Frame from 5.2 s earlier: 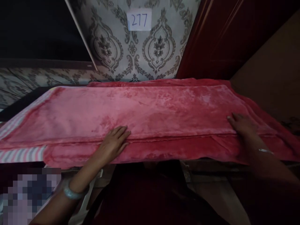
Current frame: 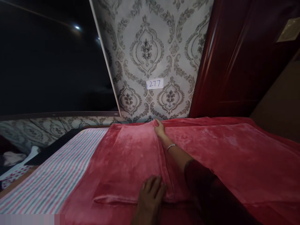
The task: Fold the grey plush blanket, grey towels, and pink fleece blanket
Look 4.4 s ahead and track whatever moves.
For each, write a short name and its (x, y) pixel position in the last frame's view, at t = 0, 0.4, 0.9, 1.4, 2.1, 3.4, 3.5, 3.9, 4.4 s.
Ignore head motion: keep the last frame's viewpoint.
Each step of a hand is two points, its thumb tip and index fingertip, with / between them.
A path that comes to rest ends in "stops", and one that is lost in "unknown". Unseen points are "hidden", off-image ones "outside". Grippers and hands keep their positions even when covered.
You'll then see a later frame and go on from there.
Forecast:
pink fleece blanket: (197, 156) (196, 156) (203, 161) (200, 162) (200, 162) (196, 162) (195, 161) (197, 160) (198, 164)
left hand: (157, 191)/(165, 185) (159, 192)/(166, 186) (161, 194)/(169, 187) (166, 210)/(172, 193) (126, 166)/(126, 159) unknown
right hand: (155, 127)/(154, 121) (155, 129)/(158, 124) (158, 141)/(159, 129) (148, 169)/(149, 152) (146, 161)/(147, 148) (145, 151)/(148, 140) (145, 151)/(148, 140) (155, 135)/(157, 127) (157, 135)/(158, 126)

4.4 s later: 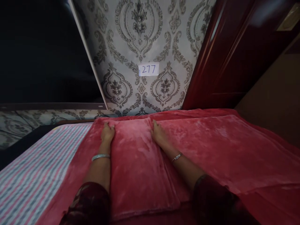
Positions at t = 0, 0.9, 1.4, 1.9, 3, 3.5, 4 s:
pink fleece blanket: (191, 156) (186, 150) (187, 152) (189, 151) (167, 155) (138, 163) (130, 180)
right hand: (151, 129)/(151, 120) (147, 121)/(148, 117) (137, 133)/(142, 124) (135, 130)/(136, 123) (125, 126)/(123, 123) (109, 96)/(112, 93) (106, 132)/(103, 124)

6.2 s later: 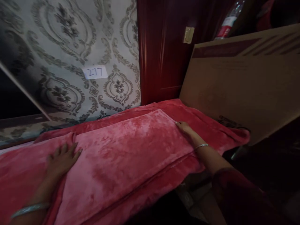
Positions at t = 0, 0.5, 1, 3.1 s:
pink fleece blanket: (89, 169) (98, 158) (107, 147) (101, 170)
right hand: (175, 123)/(175, 126) (171, 119)/(171, 120) (157, 110)/(159, 111) (185, 137)/(187, 139)

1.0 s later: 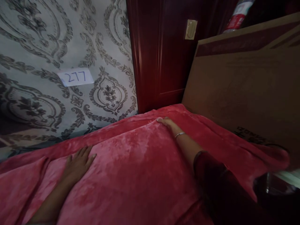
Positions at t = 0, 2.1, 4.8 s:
pink fleece blanket: (89, 181) outside outside
right hand: (158, 119)/(160, 121) (199, 163)/(200, 163) outside

